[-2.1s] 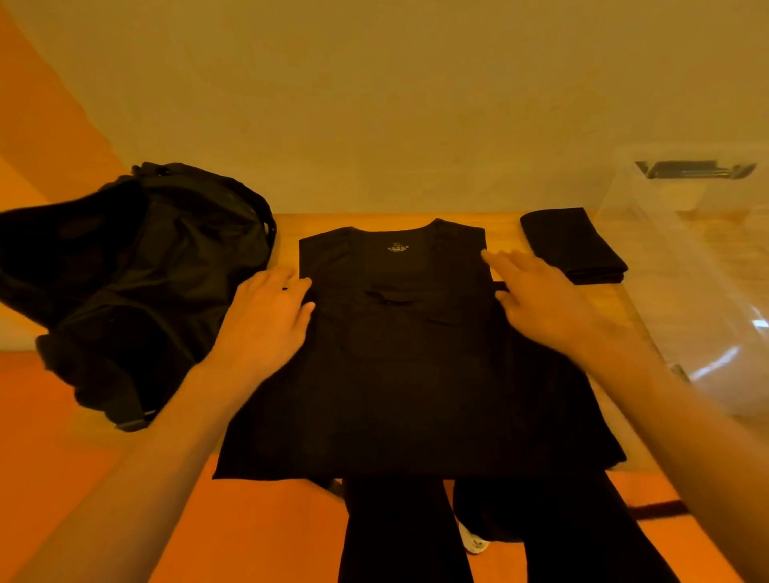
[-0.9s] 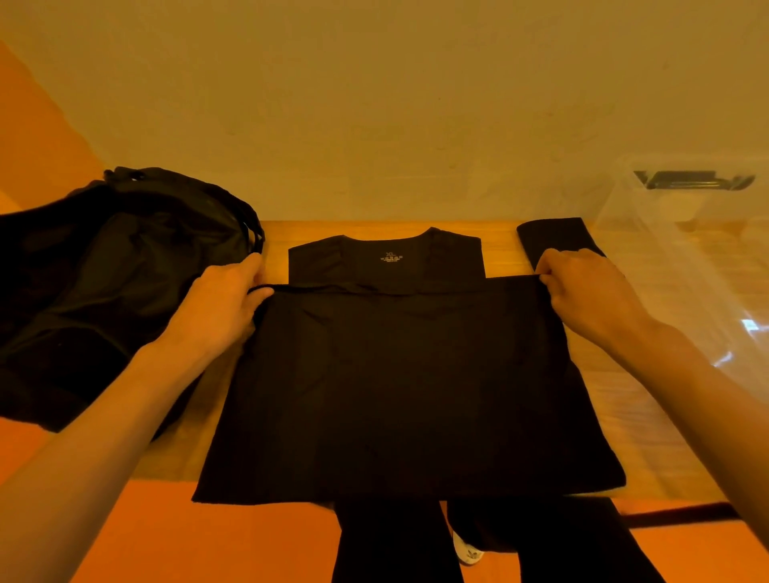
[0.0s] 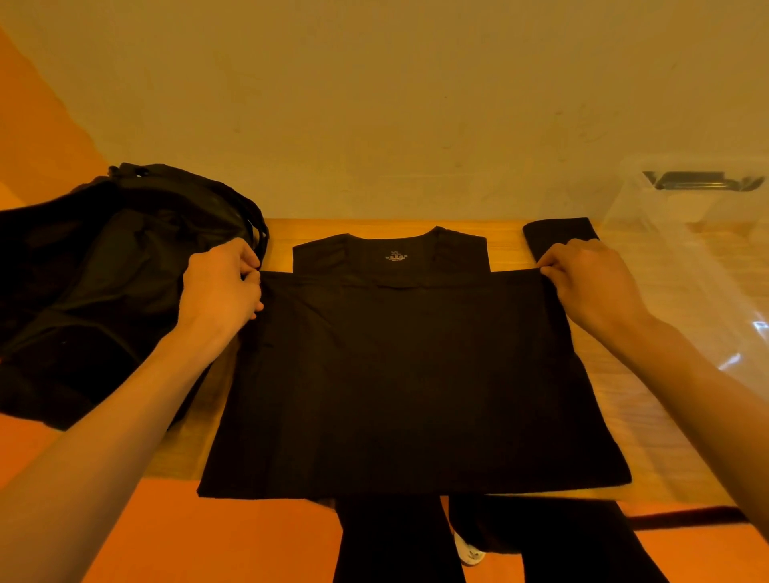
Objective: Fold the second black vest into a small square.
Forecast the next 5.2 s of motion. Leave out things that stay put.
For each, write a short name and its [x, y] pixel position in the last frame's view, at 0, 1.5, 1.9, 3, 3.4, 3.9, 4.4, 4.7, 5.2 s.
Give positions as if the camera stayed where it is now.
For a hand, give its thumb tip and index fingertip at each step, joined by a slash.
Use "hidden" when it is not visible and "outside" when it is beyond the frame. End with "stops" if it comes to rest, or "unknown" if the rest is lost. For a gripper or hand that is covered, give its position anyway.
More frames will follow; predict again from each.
black sleeveless vest: [405, 370] [408, 355] [399, 367] [406, 367] [404, 362] [388, 341] [388, 347] [387, 347] [387, 357]
left hand: [247, 268]/[257, 265] [338, 419]/[302, 361] [311, 450]/[280, 388] [334, 312]/[303, 269] [388, 336]/[361, 285] [513, 341]/[520, 300] [548, 345]/[553, 299] [546, 341]/[554, 295] [537, 336]/[539, 290]
right hand: [546, 264]/[542, 263] [261, 326]/[260, 284] [258, 319]/[260, 279] [488, 303]/[509, 266] [472, 329]/[489, 285] [498, 375]/[524, 337] [521, 400]/[556, 353] [538, 419]/[566, 359] [559, 424]/[579, 360]

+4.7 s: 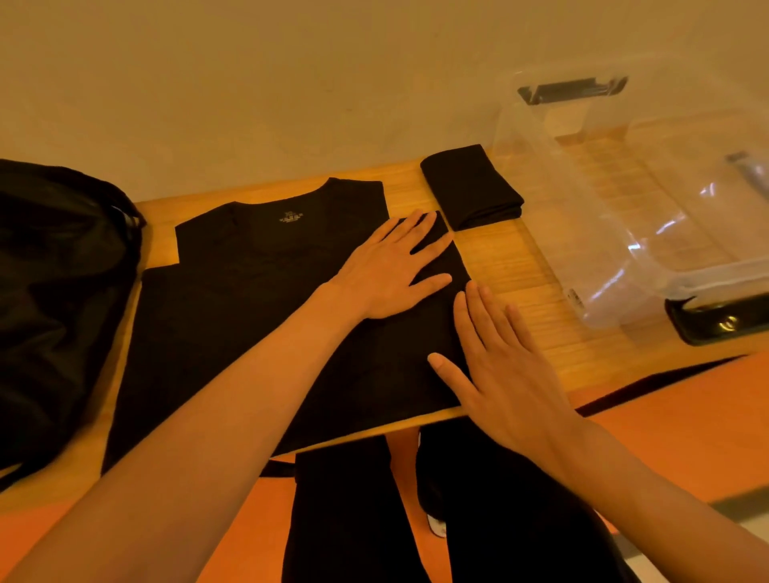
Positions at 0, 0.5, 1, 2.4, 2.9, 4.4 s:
black sleeveless vest: [288, 313] [289, 323] [315, 330] [327, 333] [315, 330] [323, 340]
left hand: [446, 273]/[451, 228] [435, 270]/[433, 225] [226, 307]/[192, 267] [227, 219]/[216, 213] [200, 216]/[185, 215] [253, 266]/[229, 228]
right hand: [436, 348]/[463, 287] [450, 348]/[472, 285] [290, 272]/[308, 230] [343, 190]/[352, 191] [345, 178]/[355, 176] [328, 237]/[340, 201]

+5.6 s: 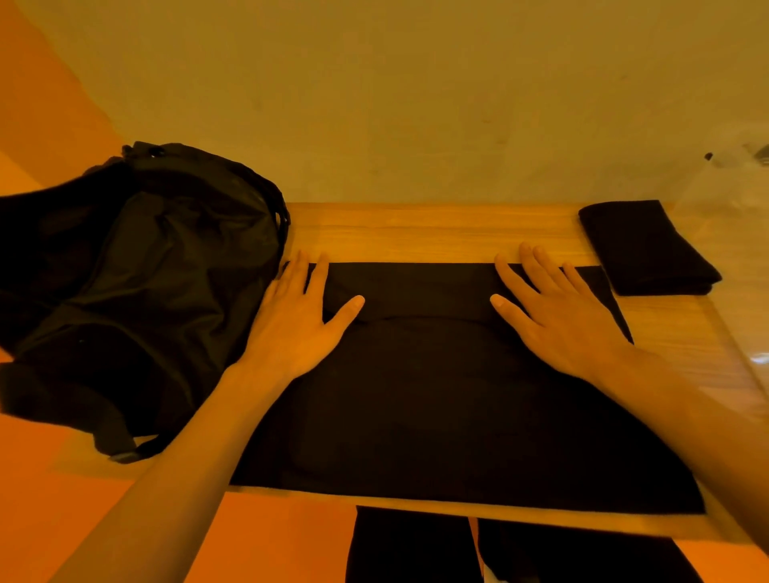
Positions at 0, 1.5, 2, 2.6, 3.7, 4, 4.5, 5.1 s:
black sleeveless vest: [439, 379] [458, 391] [457, 397] [456, 405] [448, 333] [445, 333] [440, 333] [447, 344]
left hand: [359, 296]/[323, 252] [343, 507]/[310, 402] unknown
right hand: [496, 293]/[499, 250] [628, 523]/[600, 433] unknown

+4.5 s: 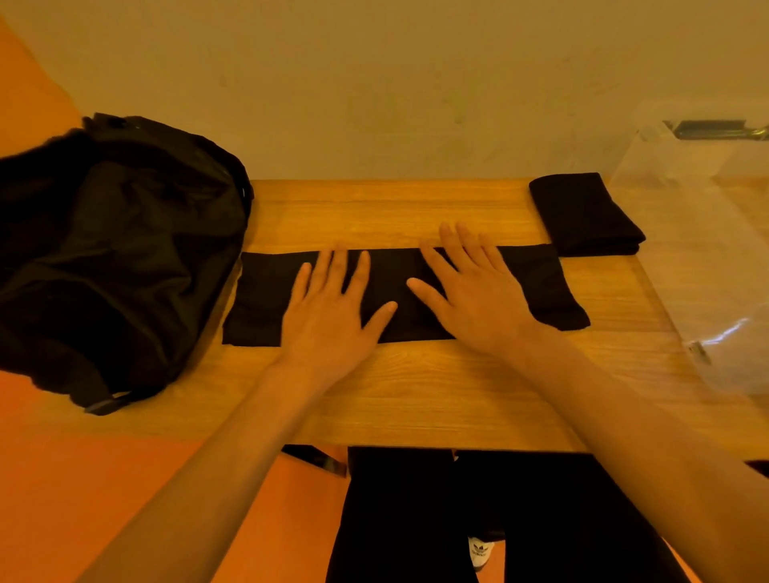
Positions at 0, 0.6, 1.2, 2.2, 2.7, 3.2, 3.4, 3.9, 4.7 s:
black sleeveless vest: [399, 293] [406, 303] [426, 309] [417, 310] [420, 308] [419, 305] [416, 305] [415, 303] [401, 316]
left hand: [390, 297]/[361, 246] [341, 298]/[297, 244] [389, 314]/[350, 262] [575, 280]/[581, 271] [578, 292]/[578, 277] [575, 279]/[579, 270] [575, 275]/[573, 268] [537, 245]/[536, 239] [341, 331]/[293, 285]
right hand: [415, 278]/[425, 239] [484, 291]/[493, 247] [503, 296]/[516, 257] [595, 365]/[605, 371] [595, 368]/[606, 375] [594, 367]/[605, 367] [583, 368]/[598, 339] [578, 372]/[575, 324] [308, 249]/[311, 228]

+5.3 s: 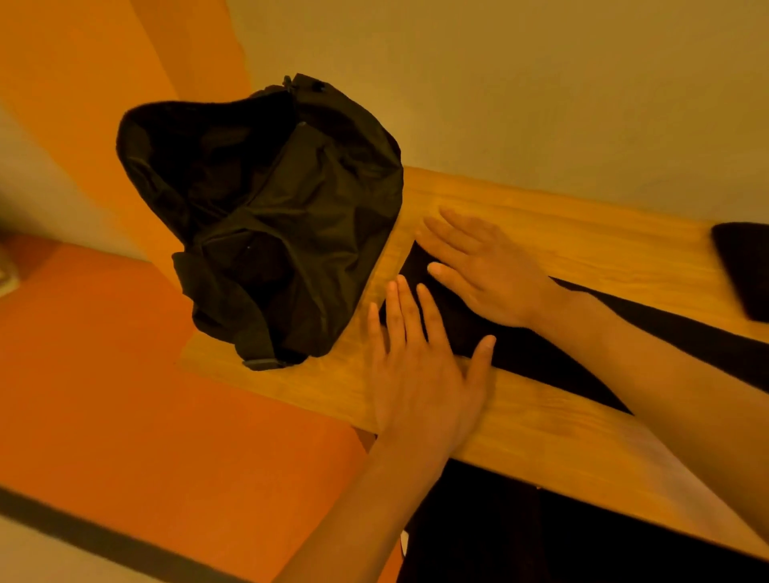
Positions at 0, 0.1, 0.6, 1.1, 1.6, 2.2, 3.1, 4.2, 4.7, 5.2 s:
black sleeveless vest: [547, 339] [556, 338] [577, 342] [588, 340] [601, 352] [610, 327] [622, 325] [686, 354] [656, 372] [751, 412]
left hand: [486, 336]/[416, 284] [488, 338]/[415, 285] [509, 294]/[438, 252] [524, 287]/[466, 232] [553, 278]/[492, 231] [612, 258]/[584, 205] [638, 278]/[616, 221] [646, 498]/[660, 415] [550, 500]/[599, 481] [679, 530]/[644, 502]
right hand: [430, 262]/[417, 228] [437, 275]/[424, 239] [658, 376]/[611, 319] [675, 402]/[637, 330] [695, 437]/[662, 366] [629, 405]/[641, 367] [628, 435]/[615, 353] [709, 526]/[672, 453] [712, 558]/[687, 508] outside

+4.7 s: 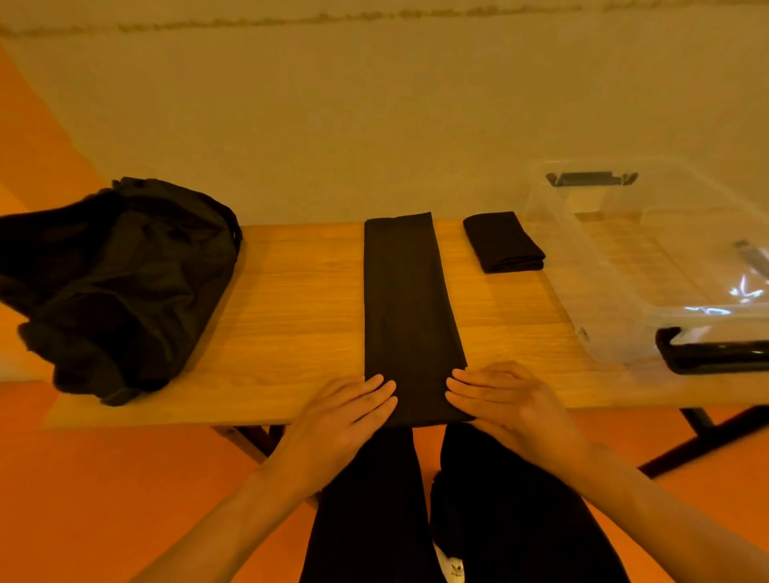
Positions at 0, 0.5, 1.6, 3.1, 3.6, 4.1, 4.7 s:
black sleeveless vest: [407, 316] [411, 313] [407, 292] [406, 291] [412, 308] [413, 309] [411, 299]
left hand: [370, 429]/[393, 400] [388, 392]/[385, 390] [375, 287]/[369, 291] [381, 286]/[366, 267] [387, 231]/[360, 235] [368, 226]/[364, 235] [380, 226]/[372, 216]
right hand: [461, 422]/[443, 396] [477, 371]/[462, 367] [431, 284]/[442, 298] [426, 277]/[428, 248] [414, 225]/[433, 230] [420, 224]/[434, 232] [419, 221]/[423, 218]

